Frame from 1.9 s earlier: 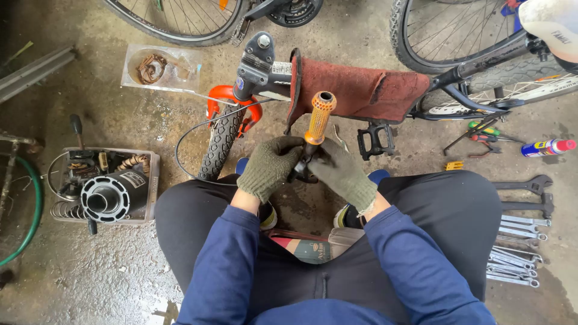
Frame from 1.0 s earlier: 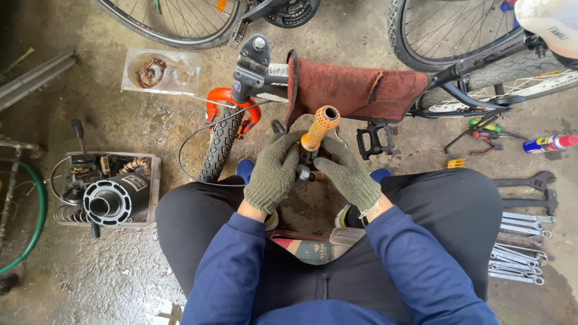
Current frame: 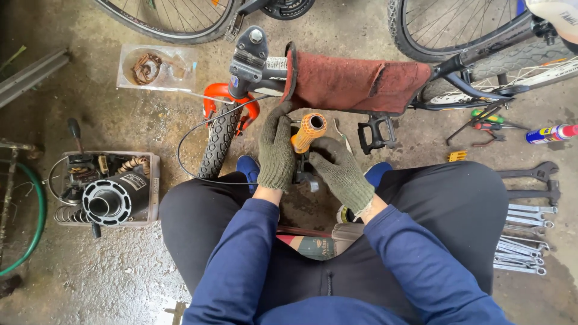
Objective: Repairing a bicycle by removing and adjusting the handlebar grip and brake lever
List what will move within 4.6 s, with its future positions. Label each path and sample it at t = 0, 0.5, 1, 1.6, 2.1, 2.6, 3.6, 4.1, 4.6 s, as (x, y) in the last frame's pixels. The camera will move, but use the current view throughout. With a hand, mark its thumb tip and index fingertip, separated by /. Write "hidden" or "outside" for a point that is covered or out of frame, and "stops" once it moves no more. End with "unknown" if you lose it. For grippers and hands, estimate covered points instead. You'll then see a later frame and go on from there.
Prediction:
black handlebar with orange grips and brake lever: (299, 148) (297, 147) (308, 147) (313, 147) (308, 152) (304, 151) (308, 147) (305, 152) (301, 155)
left hand: (284, 114)/(288, 99) (277, 113)/(281, 100) (296, 122)/(298, 108) (282, 147)/(285, 127) (282, 158)/(280, 143) (283, 157)/(280, 144) (308, 169)/(301, 160) (304, 169)/(299, 160) (309, 172)/(304, 134)
right hand: (308, 156)/(307, 141) (311, 185)/(307, 153) (306, 167)/(318, 181) (312, 161)/(312, 148) (321, 161)/(325, 156) (311, 165)/(312, 147) (317, 162)/(319, 149) (316, 165)/(316, 153) (314, 169)/(312, 147)

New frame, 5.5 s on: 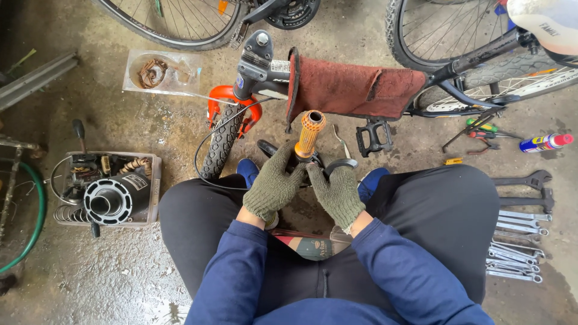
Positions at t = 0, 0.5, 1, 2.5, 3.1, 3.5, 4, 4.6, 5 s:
black handlebar with orange grips and brake lever: (303, 154) (296, 147) (267, 147) (262, 198) (261, 142) (269, 107) (271, 120) (280, 138) (278, 137)
left hand: (306, 164)/(303, 145) (291, 154)/(297, 130) (282, 155)/(280, 133) (231, 182)/(228, 181) (279, 158)/(272, 152) (272, 123)/(268, 116) (268, 133)/(275, 114) (278, 146)/(285, 120) (277, 145)/(283, 118)
right hand: (311, 169)/(314, 153) (287, 190)/(294, 159) (285, 173)/(276, 157) (301, 140)/(306, 144) (289, 144)/(296, 145) (290, 136)/(293, 137) (290, 132)/(289, 128) (282, 147)/(287, 135) (291, 168)/(291, 139)

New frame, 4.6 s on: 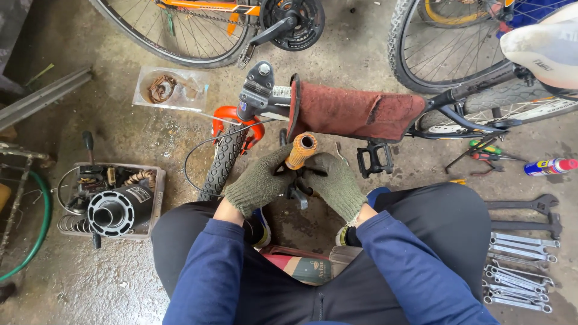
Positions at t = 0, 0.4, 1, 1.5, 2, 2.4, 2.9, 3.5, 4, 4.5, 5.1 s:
left hand: (293, 172)/(299, 147) (292, 171)/(297, 146) (292, 168)/(297, 146) (293, 168)/(298, 145) (294, 168)/(297, 144) (291, 166)/(297, 142) (290, 164)/(295, 141) (285, 169)/(295, 143) (287, 167)/(294, 139) (287, 167)/(295, 142) (291, 169)/(301, 130)
right hand: (295, 172)/(300, 160) (304, 192)/(304, 163) (303, 173)/(301, 166) (296, 174)/(301, 162) (297, 172)/(299, 164) (305, 165)/(304, 160) (298, 170)/(300, 165) (298, 171)/(301, 163) (306, 172)/(305, 164) (312, 179)/(314, 164) (314, 179)/(316, 152)

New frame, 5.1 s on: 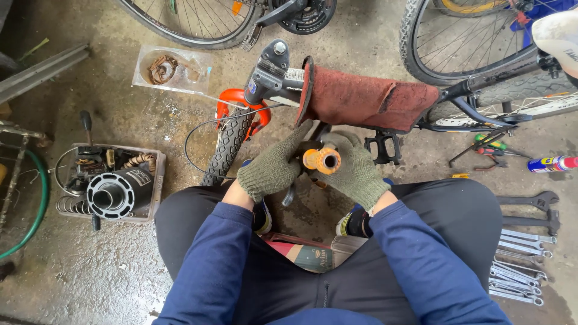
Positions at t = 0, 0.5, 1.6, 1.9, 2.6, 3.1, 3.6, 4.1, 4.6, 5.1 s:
black handlebar with orange grips and brake lever: (310, 160) (313, 169) (321, 159) (318, 162) (313, 150) (313, 145) stops
left hand: (299, 159)/(312, 118) (299, 181)/(306, 126) (314, 174)/(329, 153) (315, 183)/(329, 163) (329, 158)/(324, 143) (326, 147)/(322, 136) (331, 146)/(324, 141) (335, 146)/(326, 141) (328, 141)/(319, 134) (332, 145)/(325, 135)
right hand: (321, 169)/(326, 142) (319, 179)/(308, 157) (318, 163)/(336, 148) (325, 170)/(361, 126) (328, 172)/(330, 168) (335, 165)/(332, 163) (334, 166)/(332, 164) (312, 174)/(332, 172) (308, 174)/(325, 160) (326, 169)/(323, 163)

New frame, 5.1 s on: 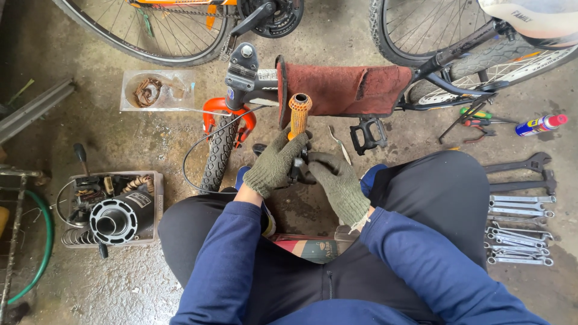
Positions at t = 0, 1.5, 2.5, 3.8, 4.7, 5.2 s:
black handlebar with orange grips and brake lever: (296, 139) (299, 146) (307, 140) (321, 139) (303, 136) (295, 132)
left hand: (311, 137)/(305, 130) (299, 161)/(302, 140) (307, 151)/(305, 134) (293, 182)/(298, 164) (303, 146)/(294, 126) (288, 140)/(287, 125)
right hand: (310, 162)/(308, 157) (319, 162)/(313, 153) (314, 163)/(318, 135) (317, 157)/(317, 149) (304, 161)/(307, 145) (285, 161)/(297, 149)

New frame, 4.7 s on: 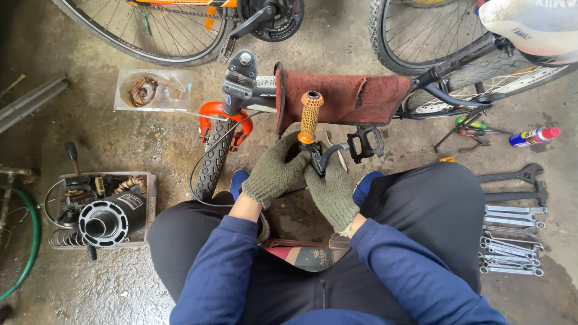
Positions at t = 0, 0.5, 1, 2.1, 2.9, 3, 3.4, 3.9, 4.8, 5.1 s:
black handlebar with orange grips and brake lever: (306, 142) (298, 137) (301, 139) (299, 139) (295, 140) (297, 139) (297, 141) (295, 140) (294, 155) (289, 162)
left hand: (306, 152)/(298, 130) (292, 146)/(291, 129) (292, 155)/(291, 142) (294, 171)/(296, 148) (290, 156)/(287, 148) (290, 156)/(288, 149) (290, 163)/(294, 152) (290, 163)/(284, 150) (302, 192)/(285, 153) (293, 181)/(279, 157)
right hand: (307, 167)/(310, 150) (288, 167)/(300, 154) (293, 171)/(303, 160) (292, 171)/(305, 156) (293, 176)/(300, 163) (294, 175)/(303, 159) (297, 169)/(305, 156) (296, 178)/(300, 167) (309, 172)/(305, 167) (314, 188)/(300, 179)

